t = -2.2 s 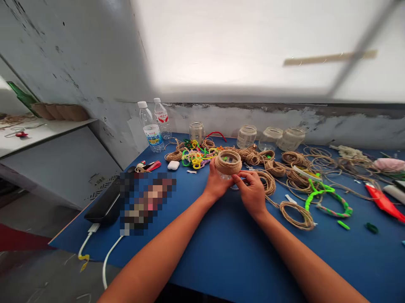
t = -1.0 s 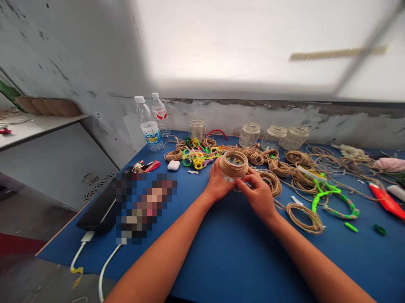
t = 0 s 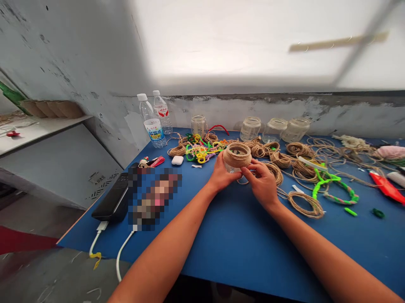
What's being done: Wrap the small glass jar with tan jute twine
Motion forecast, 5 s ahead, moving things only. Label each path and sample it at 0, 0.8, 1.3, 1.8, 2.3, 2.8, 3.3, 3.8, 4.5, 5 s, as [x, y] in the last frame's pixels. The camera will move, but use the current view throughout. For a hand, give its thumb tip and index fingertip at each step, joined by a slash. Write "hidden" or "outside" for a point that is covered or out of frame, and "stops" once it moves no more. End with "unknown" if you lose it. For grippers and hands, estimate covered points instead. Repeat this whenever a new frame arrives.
left hand: [245, 173]/[228, 151] [243, 170]/[227, 149] [241, 169]/[234, 149] [241, 170]/[236, 149] [240, 170]/[236, 151] [240, 170]/[236, 151] [241, 170]/[236, 151] [241, 171]/[235, 151] [242, 170]/[230, 148] [240, 171]/[231, 150]

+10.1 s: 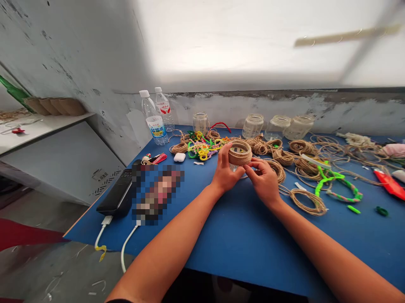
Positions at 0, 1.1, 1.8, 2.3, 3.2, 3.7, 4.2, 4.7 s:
left hand: [242, 168]/[232, 145] [242, 167]/[235, 145] [238, 168]/[243, 152] [235, 166]/[242, 153] [242, 168]/[240, 153] stops

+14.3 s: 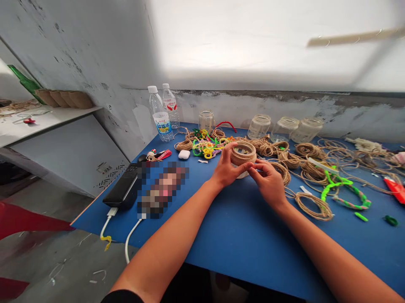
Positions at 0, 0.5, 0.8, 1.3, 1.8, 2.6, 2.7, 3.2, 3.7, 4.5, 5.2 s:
left hand: [253, 166]/[237, 145] [254, 166]/[236, 143] [252, 165]/[239, 144] [247, 168]/[242, 147] [246, 171]/[243, 148] [247, 171]/[243, 152] stops

